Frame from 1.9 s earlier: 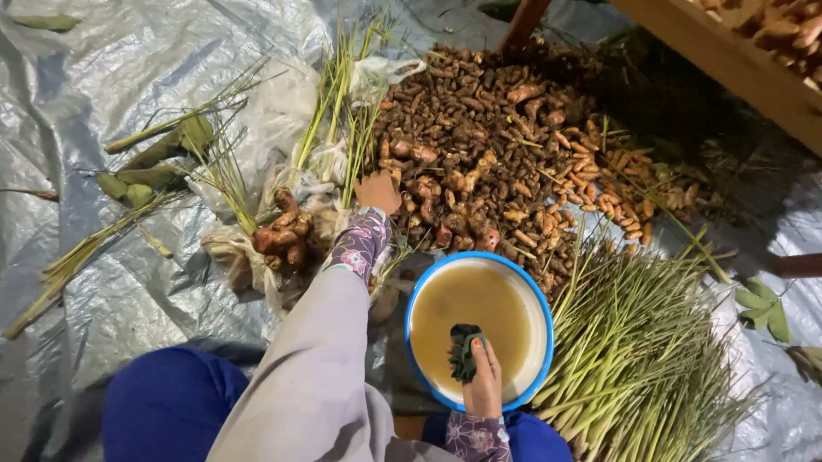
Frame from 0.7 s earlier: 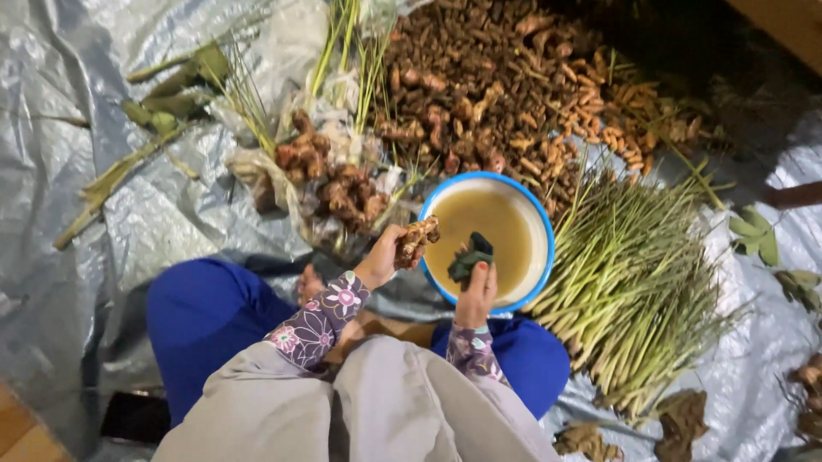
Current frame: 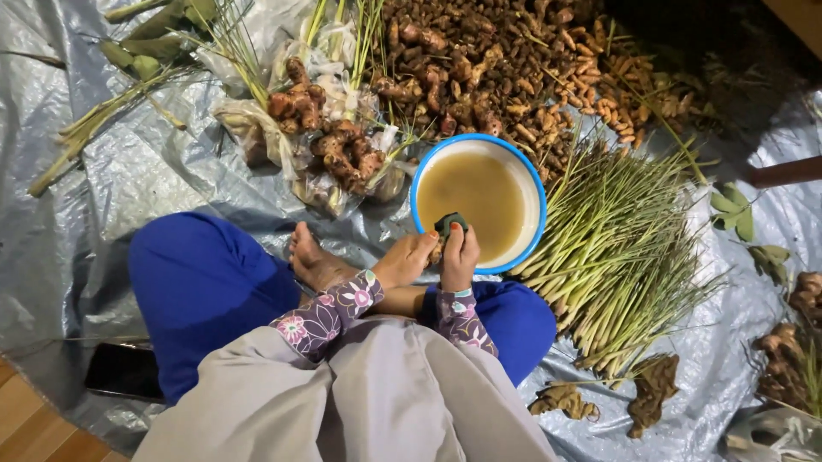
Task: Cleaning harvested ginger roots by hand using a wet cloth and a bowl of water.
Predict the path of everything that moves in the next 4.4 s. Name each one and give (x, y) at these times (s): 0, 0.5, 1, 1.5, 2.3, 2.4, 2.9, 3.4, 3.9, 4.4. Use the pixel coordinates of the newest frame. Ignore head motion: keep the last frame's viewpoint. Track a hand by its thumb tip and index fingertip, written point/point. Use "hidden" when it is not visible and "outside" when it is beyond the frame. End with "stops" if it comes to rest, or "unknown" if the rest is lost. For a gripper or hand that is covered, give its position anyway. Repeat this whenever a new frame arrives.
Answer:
dark green cloth: (451, 227) (461, 233) (450, 233) (456, 238) (441, 229) (440, 229) (467, 229) (451, 240) (455, 235) (464, 240)
left hand: (436, 230)/(425, 265) (415, 206)/(424, 240) (430, 224)/(425, 252) (422, 221)/(419, 266) (435, 246)/(420, 254) (437, 247)/(420, 252) (450, 257)/(430, 233) (436, 258)/(427, 241) (439, 268)/(427, 254) (436, 261)/(428, 248)
right hand: (455, 226)/(444, 232) (469, 249)/(475, 235) (448, 228)/(443, 223) (467, 228)/(458, 213) (441, 229)/(442, 221) (440, 228)/(441, 222) (470, 225)/(461, 221) (447, 237)/(457, 210) (449, 231)/(444, 235) (466, 215)/(458, 215)

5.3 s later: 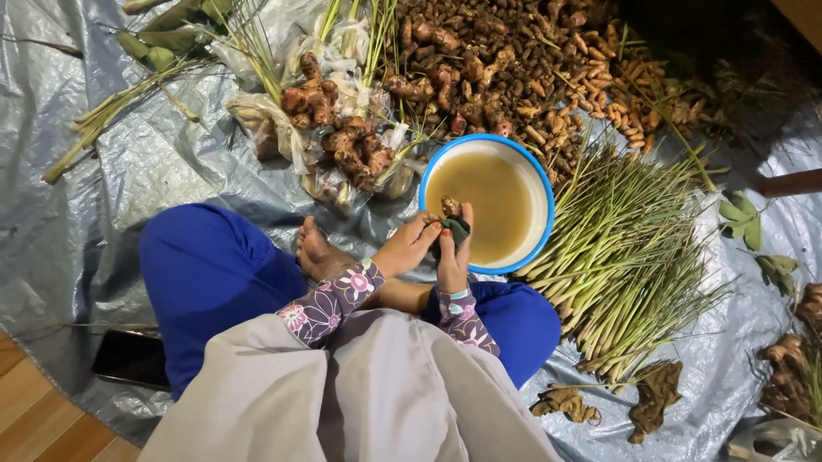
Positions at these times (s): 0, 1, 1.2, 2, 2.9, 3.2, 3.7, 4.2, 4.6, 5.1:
knobby ginger root: (447, 212) (448, 218) (449, 226) (442, 242) (435, 224) (438, 226) (442, 244) (438, 228) (435, 239) (437, 223)
left hand: (436, 224)/(439, 225) (435, 214)/(444, 220) (437, 219)/(441, 226) (433, 220)/(437, 223) (424, 203)/(436, 219) (440, 219)/(439, 236) (449, 235)/(445, 250) (430, 209)/(438, 229) (440, 224)/(435, 236) (442, 221)/(434, 234)
right hand: (447, 230)/(470, 204) (463, 242)/(458, 237) (465, 234)/(455, 233) (471, 235)/(464, 237) (490, 231)/(480, 225) (454, 234)/(448, 219) (470, 230)/(461, 232) (448, 235)/(452, 221) (470, 226)/(460, 207) (482, 229)/(457, 203)

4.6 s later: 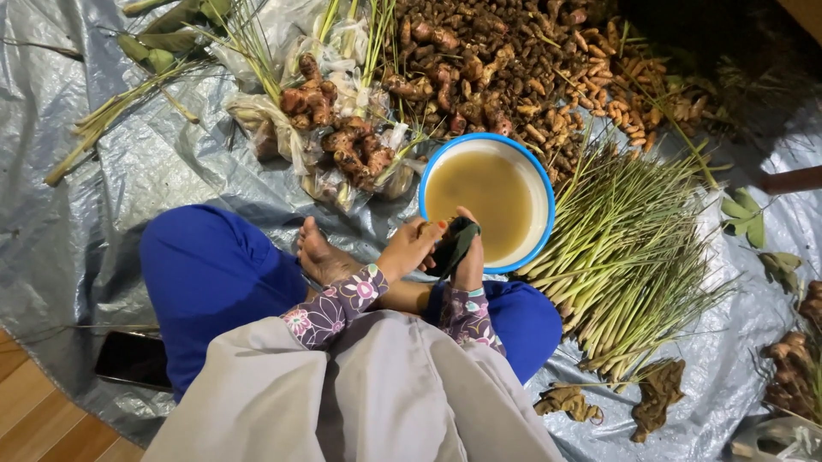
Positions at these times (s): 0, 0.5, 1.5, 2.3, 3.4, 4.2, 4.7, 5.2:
knobby ginger root: (435, 239) (437, 223) (427, 238) (436, 237) (435, 210) (445, 219) stops
dark green cloth: (453, 245) (455, 245) (449, 231) (482, 241) (464, 231) (455, 238) (488, 236) (447, 232)
left hand: (439, 224)/(436, 236) (442, 221)/(434, 234) (432, 209)/(438, 228) (434, 229)/(438, 227) (435, 205)/(437, 195) (443, 235)/(447, 215) (437, 222)/(437, 204) (438, 231)/(437, 218)
right hand: (470, 226)/(460, 207) (481, 229)/(457, 203) (440, 238)/(452, 210) (516, 239)/(491, 232) (483, 244)/(480, 229) (461, 230)/(458, 223) (506, 234)/(499, 229) (446, 232)/(448, 219)

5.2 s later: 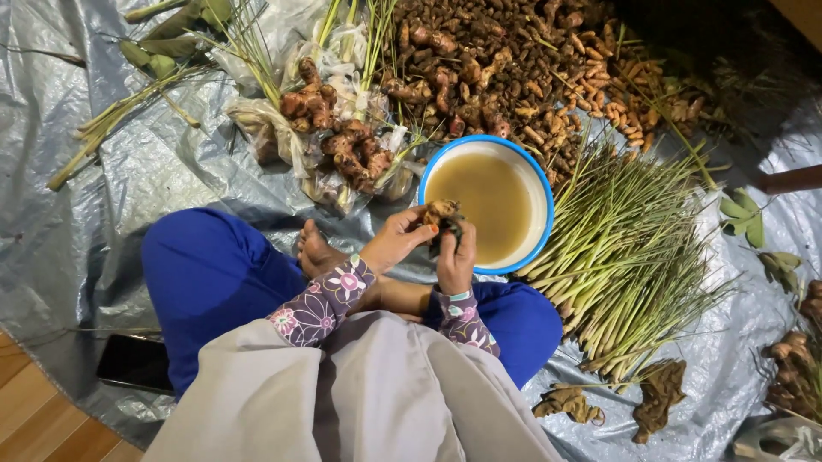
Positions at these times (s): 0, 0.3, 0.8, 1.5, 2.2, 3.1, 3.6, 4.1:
knobby ginger root: (441, 216) (449, 233) (438, 212) (437, 222) (434, 218) (438, 229) (439, 239) (452, 244)
dark green cloth: (448, 232) (465, 226) (470, 230) (468, 236) (464, 229) (477, 232) (468, 231) (492, 236)
left hand: (438, 231)/(438, 218) (449, 247)/(451, 232) (439, 227)/(433, 206) (444, 237)/(437, 222) (440, 233)/(432, 212) (435, 239)/(432, 218) (438, 253)/(445, 232) (441, 261)/(456, 243)
right hand: (447, 231)/(449, 219) (465, 228)/(465, 218) (487, 232)/(491, 216) (489, 227)/(474, 226) (459, 233)/(469, 218) (488, 240)/(484, 216) (465, 232)/(466, 228) (500, 233)/(492, 232)

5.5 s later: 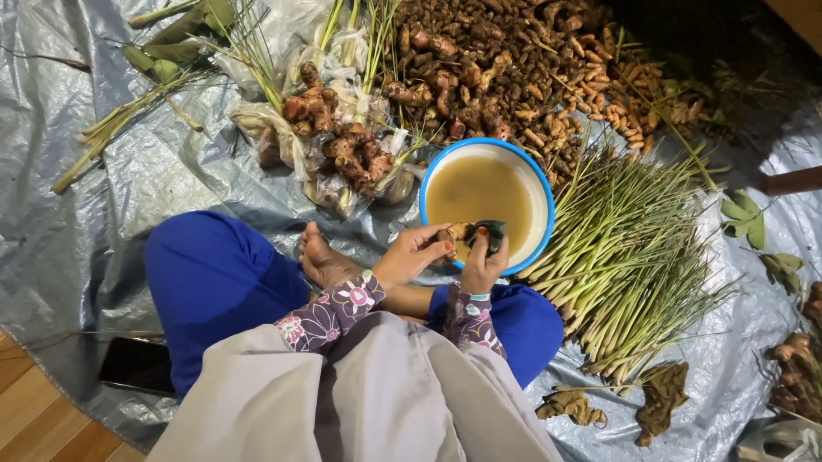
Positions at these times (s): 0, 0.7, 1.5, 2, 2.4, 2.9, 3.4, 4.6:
knobby ginger root: (453, 237) (446, 235) (453, 237) (449, 233) (451, 231) (445, 223) (442, 225) (438, 236)
dark green cloth: (487, 235) (470, 227) (494, 232) (472, 227) (482, 226) (469, 225) stops
left hand: (452, 246)/(453, 225) (446, 245)/(447, 221) (439, 245)/(447, 224) (442, 247)/(447, 224) (438, 241)/(442, 220) (433, 237)/(437, 215) (431, 235)/(438, 214) (437, 252)/(439, 230)
right hand: (482, 229)/(482, 228) (461, 231)/(467, 219) (503, 229)/(492, 221) (467, 228)/(467, 218) (483, 223)/(482, 214) (454, 230)/(464, 218) (469, 228)/(474, 221) (468, 233)/(473, 221)

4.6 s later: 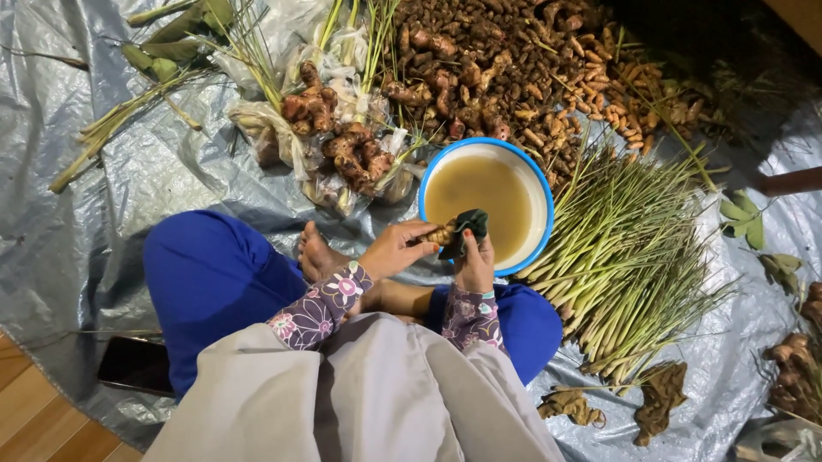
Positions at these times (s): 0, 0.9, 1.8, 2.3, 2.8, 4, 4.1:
knobby ginger root: (438, 235) (456, 231) (459, 237) (464, 238) (436, 230) (444, 233) (445, 235)
dark green cloth: (467, 228) (505, 234) (498, 237) (506, 239) (459, 235) (472, 236) (479, 236)
left hand: (437, 251)/(439, 229) (434, 238)/(438, 225) (449, 248)/(449, 234) (444, 245)/(445, 237) (445, 258)/(437, 232) (446, 255)/(440, 233) (449, 264)/(443, 239)
right hand: (468, 232)/(472, 220) (510, 233)/(509, 222) (501, 235)/(494, 231) (518, 234)/(503, 226) (449, 238)/(474, 206) (459, 232)/(464, 214) (467, 232)/(469, 218)

